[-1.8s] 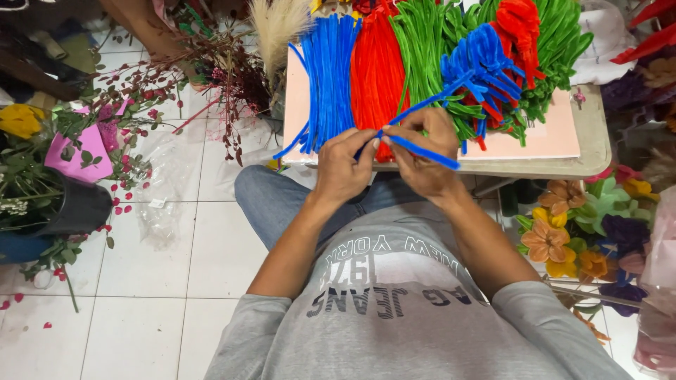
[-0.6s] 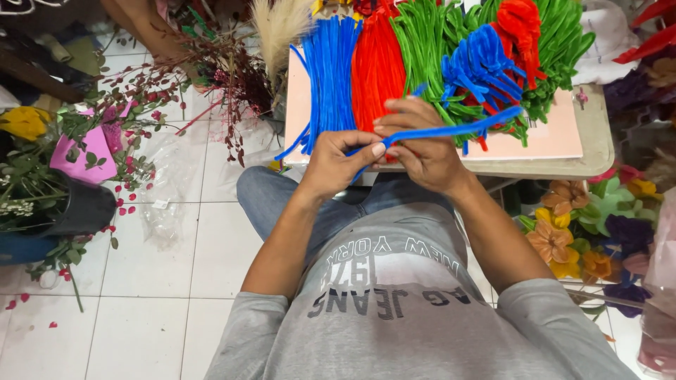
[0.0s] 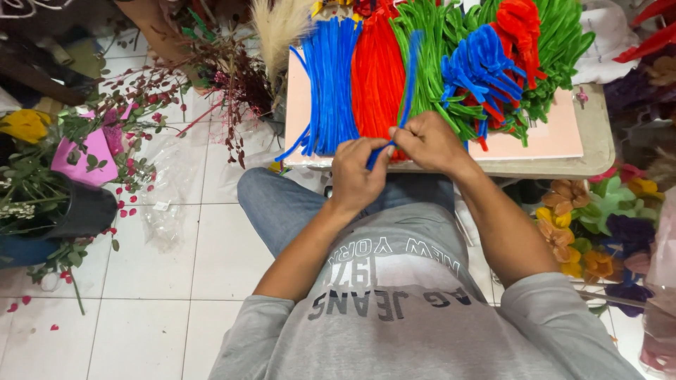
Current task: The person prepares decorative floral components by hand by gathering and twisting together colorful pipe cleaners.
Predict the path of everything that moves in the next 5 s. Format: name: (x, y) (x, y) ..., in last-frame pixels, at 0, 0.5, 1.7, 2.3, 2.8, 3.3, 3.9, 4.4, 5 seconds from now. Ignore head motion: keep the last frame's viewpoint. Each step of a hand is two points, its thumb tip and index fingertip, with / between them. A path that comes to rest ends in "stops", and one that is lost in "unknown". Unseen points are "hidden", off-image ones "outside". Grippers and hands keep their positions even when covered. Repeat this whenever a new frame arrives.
left hand: (392, 149)/(389, 143) (386, 138)/(387, 133) (384, 139)/(387, 130) (383, 154)/(385, 160) (392, 145)/(392, 160) (379, 138)/(381, 129) (379, 147)/(381, 143) (388, 152)/(391, 151) (381, 146)/(384, 136)
right hand: (393, 132)/(418, 150) (391, 132)/(388, 137) (399, 116)/(405, 103) (357, 136)/(370, 140) (403, 125)/(391, 128) (375, 157)/(377, 148) (381, 150)/(386, 138) (386, 136)/(389, 137) (389, 142)/(387, 128)

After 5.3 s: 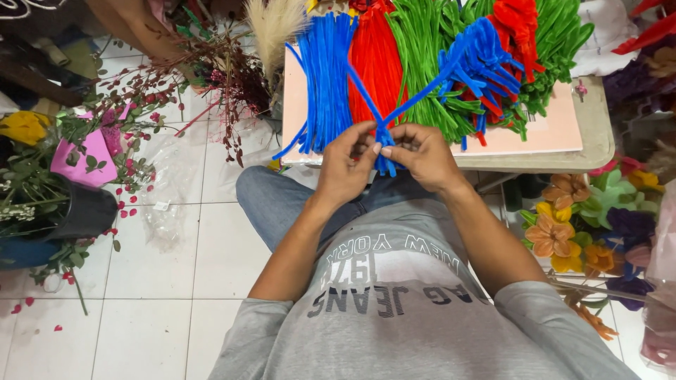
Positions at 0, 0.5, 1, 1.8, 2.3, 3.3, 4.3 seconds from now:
twisted blue pipe cleaner petal: (382, 135) (387, 134) (379, 139) (390, 135) (392, 137) (386, 134) (369, 128)
left hand: (378, 147)/(377, 123) (376, 157)/(380, 145) (380, 164)/(376, 156) (383, 157)/(381, 150) (379, 158)/(379, 151) (381, 151)/(384, 155) (357, 144)/(370, 157)
right hand: (381, 152)/(380, 135) (380, 151)/(384, 137) (378, 156)/(377, 140) (385, 154)/(386, 147) (386, 154)/(393, 156) (383, 128)/(386, 137) (378, 136)/(372, 129)

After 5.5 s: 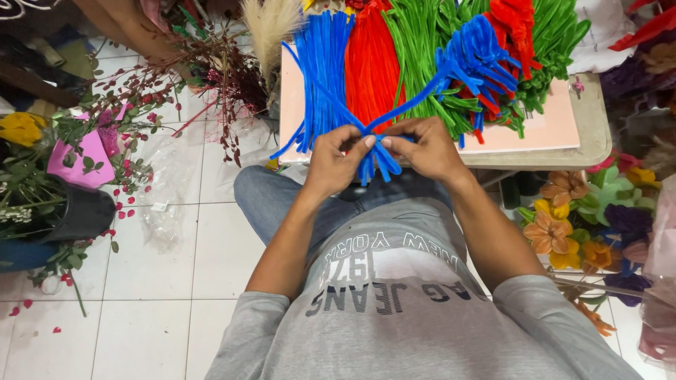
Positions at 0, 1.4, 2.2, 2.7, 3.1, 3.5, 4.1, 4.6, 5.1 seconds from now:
twisted blue pipe cleaner petal: (370, 138) (378, 134) (380, 127) (388, 134) stops
left hand: (372, 139)/(369, 143) (372, 139)/(380, 121) (374, 144)/(375, 143) (376, 156)/(377, 150) (379, 154)/(384, 161) (377, 150)/(382, 157) (380, 154)/(383, 153) (383, 160)/(379, 158) (381, 158)/(383, 166)
right hand: (380, 146)/(378, 137) (377, 148)/(377, 139) (377, 136)/(382, 131) (382, 132)/(386, 137) (393, 117)/(394, 137) (385, 134)/(390, 134) (380, 129)/(385, 131) (383, 139)/(384, 133) (381, 139)/(383, 135)

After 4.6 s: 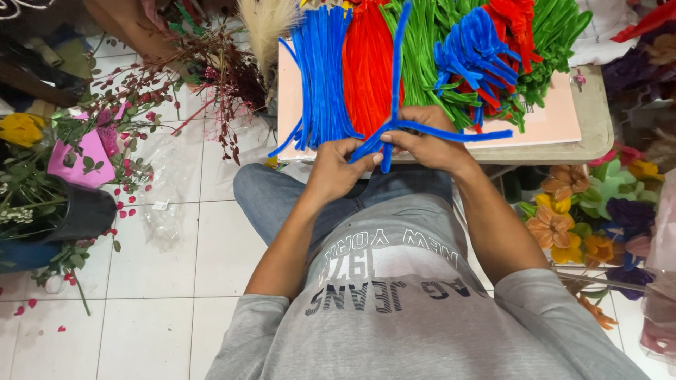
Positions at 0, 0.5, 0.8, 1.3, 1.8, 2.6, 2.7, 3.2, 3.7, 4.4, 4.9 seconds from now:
twisted blue pipe cleaner petal: (389, 129) (387, 128) (387, 126) (391, 129) (390, 129) (394, 133) (393, 131) (374, 140) (353, 124) (351, 124) (361, 133)
left hand: (382, 157)/(379, 154) (380, 155)/(383, 162) (384, 151)/(385, 161) (367, 143)/(378, 145) (376, 150)/(383, 158) (383, 169)/(380, 185) (391, 165)/(388, 183) (376, 136)/(374, 132) (352, 115)/(351, 126) (366, 114)/(367, 126) (367, 127)/(365, 128)
right hand: (383, 135)/(383, 129) (380, 135)/(382, 131) (378, 131)/(381, 130) (380, 138)/(381, 138) (380, 144)/(385, 146) (382, 122)/(387, 141) (385, 114)/(387, 143) (380, 137)/(380, 153) (383, 135)/(378, 143) (368, 147)/(364, 157) (381, 126)/(380, 124)

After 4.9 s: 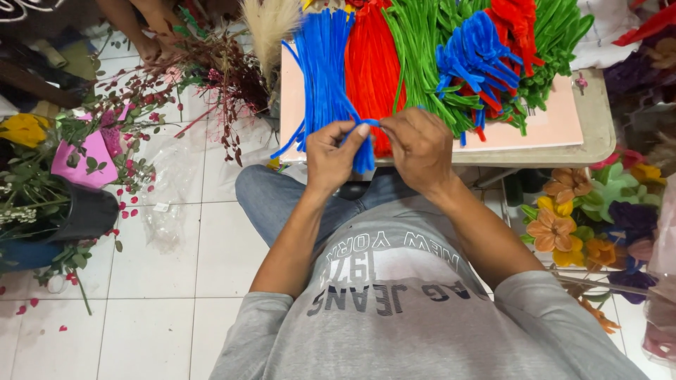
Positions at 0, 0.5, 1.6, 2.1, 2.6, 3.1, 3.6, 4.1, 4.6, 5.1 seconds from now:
twisted blue pipe cleaner petal: (362, 133) (365, 136) (363, 128) (370, 128) (368, 125) (371, 124) (366, 128) (365, 130) (374, 127) (378, 123)
left hand: (368, 127)/(366, 128) (361, 117)/(359, 118) (364, 109)/(368, 112) (363, 117)/(373, 120) (367, 123)/(374, 134) (369, 123)/(376, 132) (368, 106)/(370, 117) (337, 101)/(343, 108) (359, 128)/(364, 123) (360, 130)/(358, 124)
right hand: (382, 126)/(381, 124) (376, 134)/(369, 141) (368, 140)/(365, 145) (376, 138)/(372, 143) (371, 132)/(364, 150) (370, 130)/(367, 155) (366, 142)/(366, 165) (373, 147)/(370, 170) (381, 141)/(376, 163) (384, 132)/(376, 154)

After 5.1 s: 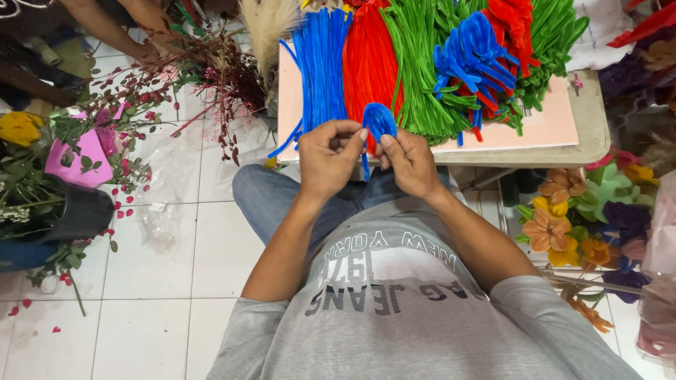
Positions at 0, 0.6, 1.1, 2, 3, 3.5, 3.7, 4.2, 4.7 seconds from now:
twisted blue pipe cleaner petal: (379, 125) (377, 126) (377, 121) (356, 132) (374, 138) (383, 133) (374, 128) stops
left hand: (362, 131)/(359, 125) (368, 130)/(367, 122) (369, 122)/(367, 121) (339, 90)/(350, 108) (367, 126)/(374, 127) (377, 132)/(381, 132) (373, 126)/(375, 123) (369, 119)/(366, 117) (374, 120)/(373, 119)
right hand: (385, 134)/(377, 156) (380, 131)/(382, 154) (374, 132)/(376, 159) (365, 147)/(362, 171) (376, 128)/(373, 123) (384, 115)/(381, 114) (381, 121)/(374, 118) (381, 128)/(373, 133) (376, 137)/(370, 139)

